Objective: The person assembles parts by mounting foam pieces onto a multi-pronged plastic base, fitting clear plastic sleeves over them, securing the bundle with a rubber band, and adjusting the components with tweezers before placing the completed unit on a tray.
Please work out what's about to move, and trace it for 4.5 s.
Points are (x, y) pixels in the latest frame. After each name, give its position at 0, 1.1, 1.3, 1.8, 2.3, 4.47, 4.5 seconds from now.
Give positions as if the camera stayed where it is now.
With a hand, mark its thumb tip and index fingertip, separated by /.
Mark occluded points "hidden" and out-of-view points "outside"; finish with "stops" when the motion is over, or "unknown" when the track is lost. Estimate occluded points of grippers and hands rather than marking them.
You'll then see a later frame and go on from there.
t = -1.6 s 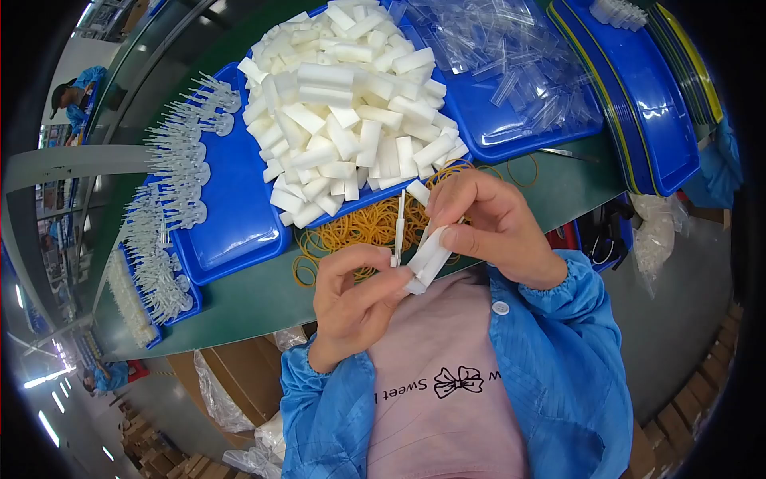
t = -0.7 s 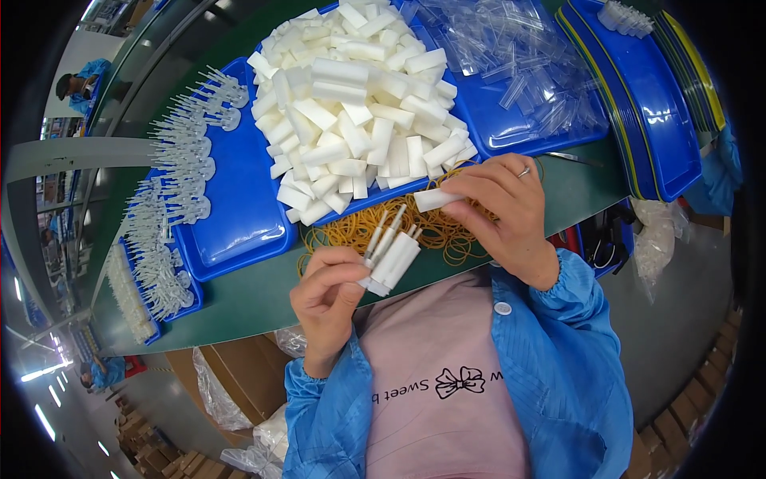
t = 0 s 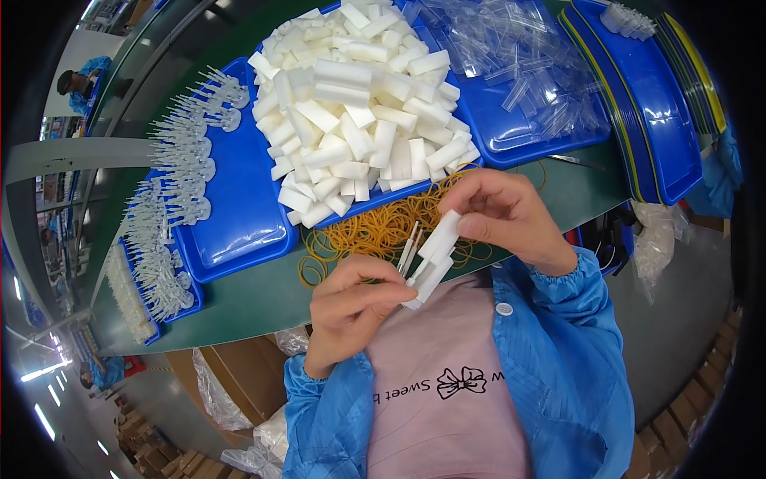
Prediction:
multi-pronged plastic base: (414, 286) (423, 275) (424, 278) (421, 277) (418, 263) (382, 264) (381, 269)
white foam piece: (440, 237) (441, 263) (444, 266) hidden hidden hidden hidden
white foam piece: (463, 158) (466, 198) (464, 202) (441, 270) (435, 248) hidden hidden
left hand: (401, 299)/(407, 288) (409, 292)/(421, 280) (409, 302)/(427, 288) (417, 306)/(431, 287) (407, 278)/(408, 261) (339, 264)/(388, 210) (331, 269)/(391, 213)
right hand: (462, 223)/(450, 208) (487, 179)/(467, 186) (482, 182)/(465, 180) (453, 259)/(458, 250) (463, 147)/(481, 134) (559, 142)/(560, 131) (557, 145)/(558, 134)

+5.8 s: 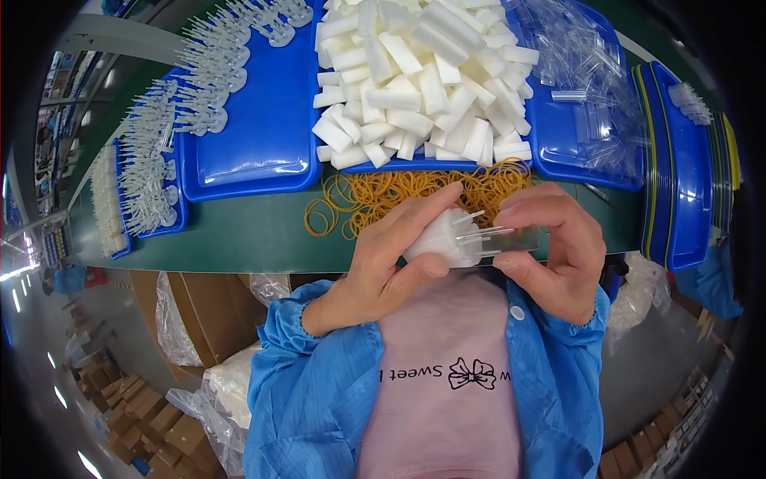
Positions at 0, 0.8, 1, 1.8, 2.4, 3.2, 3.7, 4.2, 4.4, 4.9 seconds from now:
multi-pronged plastic base: (433, 244) (424, 256) (423, 256) (419, 242) (415, 240) (431, 209) (439, 222) (444, 230) (445, 226) (437, 218)
clear plastic sleeve: (500, 241) (485, 256) (488, 255) (481, 237) (475, 233) (510, 192) (499, 222) (472, 242) (472, 237) (463, 228)
left hand: (458, 278)/(452, 184) (446, 278)/(433, 248) (445, 272)/(436, 248) (440, 239)/(432, 226) (432, 231)/(427, 222) (422, 239)/(410, 183) (435, 250)/(421, 201) (441, 261)/(428, 209) (439, 257)/(429, 206) (426, 238)/(414, 194)
right hand: (494, 260)/(511, 217) (479, 274)/(496, 234) (481, 274)/(496, 237) (483, 254)/(491, 220) (479, 241)/(486, 211) (525, 192)/(529, 159) (520, 222)/(531, 204) (494, 244)/(512, 229) (491, 238)/(505, 220) (560, 107)/(557, 88)

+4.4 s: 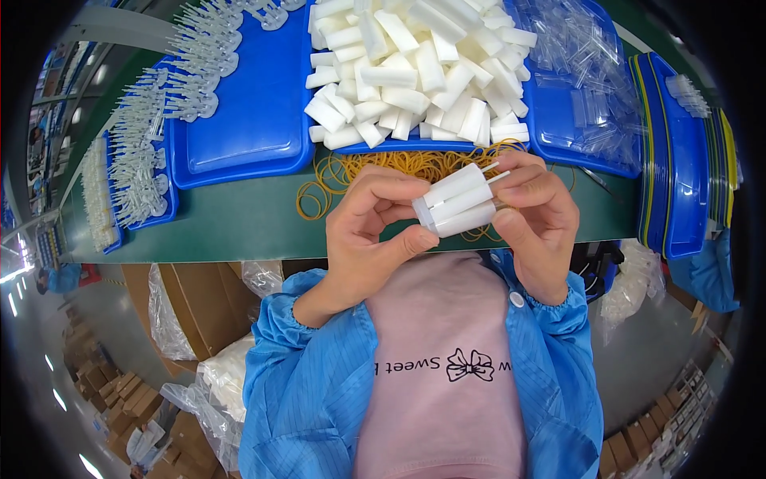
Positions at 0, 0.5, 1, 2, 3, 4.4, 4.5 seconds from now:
multi-pronged plastic base: (439, 208) (431, 200) (445, 202) (445, 213) (429, 177) (446, 195) (458, 196)
clear plastic sleeve: hidden hidden (576, 164) (507, 175) (493, 160) (475, 202) (485, 204)
left hand: (434, 240)/(423, 188) (420, 221)/(407, 176) (439, 231)/(419, 158) (445, 243)/(446, 194) (425, 213)/(413, 166) (428, 215)/(425, 173) (440, 218)/(439, 174)
right hand: (486, 220)/(501, 201) (553, 93)/(550, 74) (570, 163)/(575, 136) (494, 169)/(503, 163) (511, 164)/(521, 149) (537, 39)/(531, 18) (546, 52)/(542, 35)

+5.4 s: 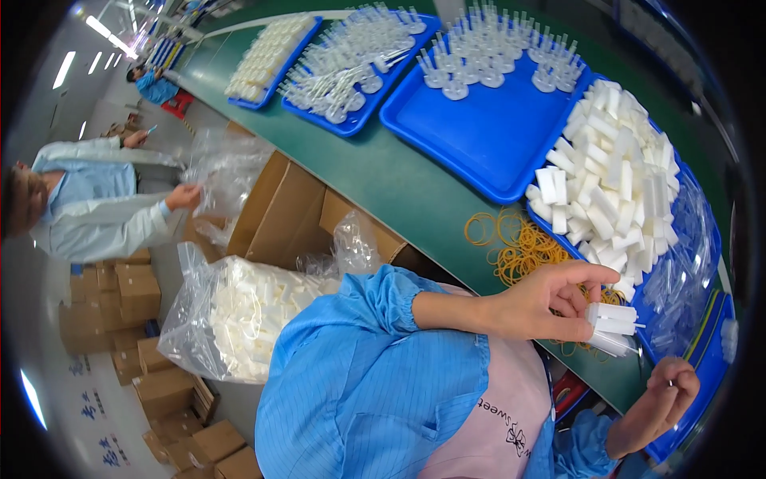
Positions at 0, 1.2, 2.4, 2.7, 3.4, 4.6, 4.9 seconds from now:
multi-pronged plastic base: (603, 326) (580, 327) (579, 328) (581, 291) (586, 303) (587, 306) (584, 315)
clear plastic sleeve: (670, 384) (645, 347) (641, 344) (632, 326) (606, 329) (594, 326) (594, 334)
left hand: (584, 339)/(613, 282) (554, 346)/(596, 305) (557, 349)/(596, 324) (562, 309)/(589, 271) (569, 328)/(585, 277) (570, 325)/(585, 279) (564, 336)/(583, 289)
right hand: (669, 388)/(676, 379) (636, 348)/(675, 329) (632, 356)/(657, 335) (640, 339)/(652, 322) (613, 342)/(624, 339) (657, 334)/(673, 313) (646, 345)/(659, 317)

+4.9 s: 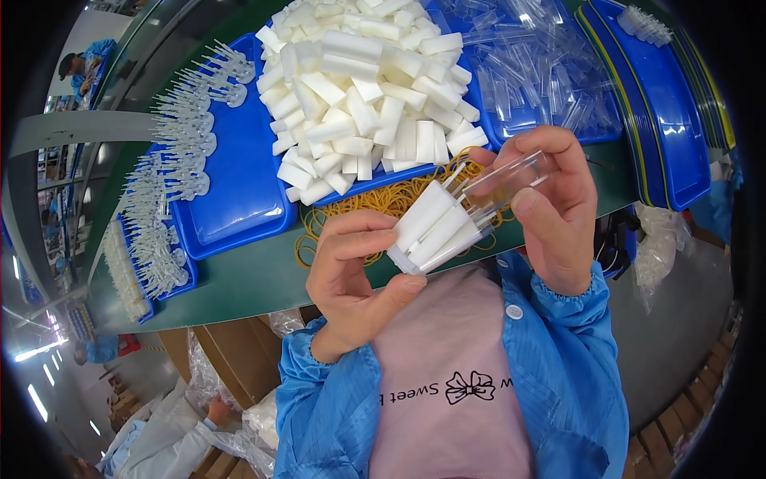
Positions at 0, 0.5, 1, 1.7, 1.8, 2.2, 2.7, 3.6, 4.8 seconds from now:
multi-pronged plastic base: (420, 245) (433, 247) (434, 247) (453, 268) (455, 269) (458, 285) (448, 268) (422, 229) (437, 244)
clear plastic sleeve: (509, 182) (498, 194) (500, 204) (514, 226) (513, 228) (481, 280) (475, 275) (448, 234) hidden
clear plastic sleeve: hidden hidden hidden hidden hidden hidden hidden (542, 143) (495, 214)
left hand: (422, 283)/(385, 233) (434, 279)/(427, 222) (436, 279)/(431, 220) (438, 292)/(426, 260) (441, 292)/(436, 265) (442, 304)/(440, 280) (435, 315)/(420, 233) (423, 261)/(399, 193) (442, 282)/(441, 237)
right hand: (524, 196)/(516, 138) (509, 211)/(510, 148) (514, 216)/(508, 155) (535, 225)/(531, 191) (535, 227)/(530, 198) (498, 277)/(495, 255) (491, 281)/(490, 253) (571, 128)/(548, 97) (522, 208)/(518, 174)

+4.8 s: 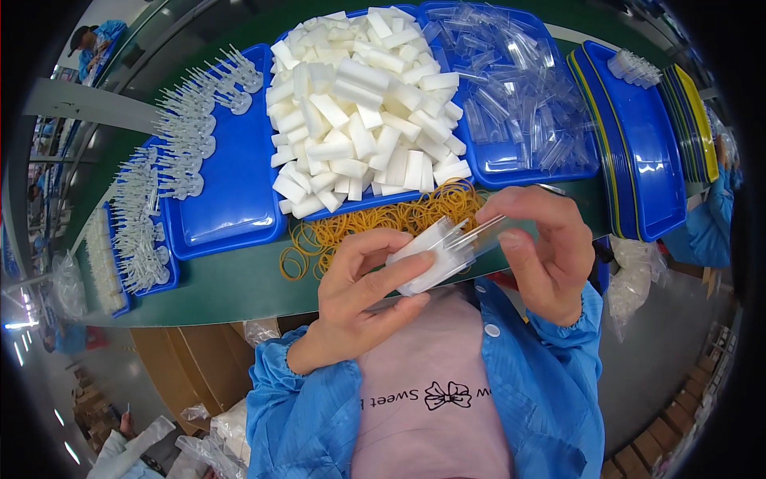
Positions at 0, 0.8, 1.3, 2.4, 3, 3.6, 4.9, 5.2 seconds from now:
multi-pronged plastic base: (419, 263) (431, 289) (434, 269) (424, 281) (397, 272) (446, 299) (460, 296) (456, 247)
clear plastic sleeve: (474, 238) (455, 258) (434, 229) (422, 264) (396, 258) (451, 301) (464, 294) (457, 246)
yellow rubber band: hidden hidden (508, 204) (508, 204) (508, 204) (474, 267) hidden hidden
left hand: (421, 299)/(424, 256) (434, 274)/(459, 230) (433, 239)/(458, 224) (419, 237)/(459, 234) (425, 271)/(439, 219) (462, 322)/(467, 278) (467, 346)/(483, 300) (468, 294)/(473, 256)
right hand: (499, 234)/(497, 204) (471, 255)/(449, 224) (435, 297)/(423, 193) (430, 309)/(421, 238) (525, 217)/(528, 212) (495, 262)/(497, 260) (466, 243)/(473, 237) (422, 318)/(422, 302)

